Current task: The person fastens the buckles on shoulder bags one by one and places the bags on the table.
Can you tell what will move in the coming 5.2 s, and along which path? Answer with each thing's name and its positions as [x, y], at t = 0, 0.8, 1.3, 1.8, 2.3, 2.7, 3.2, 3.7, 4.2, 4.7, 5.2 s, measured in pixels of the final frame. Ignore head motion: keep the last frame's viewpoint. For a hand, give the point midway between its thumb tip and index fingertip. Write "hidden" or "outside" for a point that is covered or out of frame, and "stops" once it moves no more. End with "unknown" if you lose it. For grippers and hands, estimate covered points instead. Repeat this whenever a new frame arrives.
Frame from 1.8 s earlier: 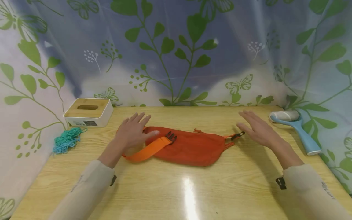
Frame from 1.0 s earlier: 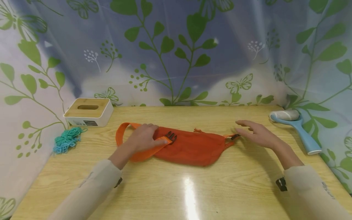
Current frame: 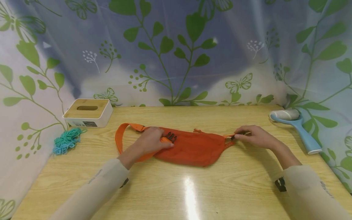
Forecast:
left hand: [168, 143] [169, 142] [168, 142] [168, 140] [169, 132] [171, 128] [172, 126] [174, 126] [177, 128] [180, 128] [183, 130]
right hand: [232, 134] [232, 138] [230, 139] [230, 139] [229, 134] [227, 132] [224, 127] [220, 124] [217, 125] [213, 126] [211, 128]

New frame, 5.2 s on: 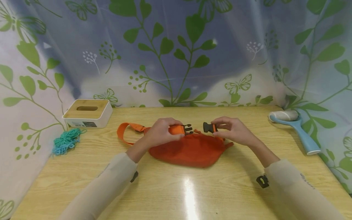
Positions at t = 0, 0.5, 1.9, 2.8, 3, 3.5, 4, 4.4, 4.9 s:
left hand: [183, 130] [186, 130] [191, 131] [193, 129] [193, 129] [193, 130] [193, 130] stops

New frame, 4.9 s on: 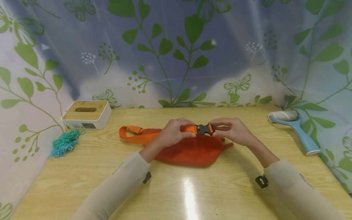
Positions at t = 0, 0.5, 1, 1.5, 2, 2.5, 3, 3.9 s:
left hand: [195, 129] [195, 130] [193, 130] [190, 134] [189, 137] [190, 138] [190, 138] [187, 130]
right hand: [210, 128] [208, 130] [206, 132] [203, 135] [202, 137] [202, 138] [201, 138] [207, 129]

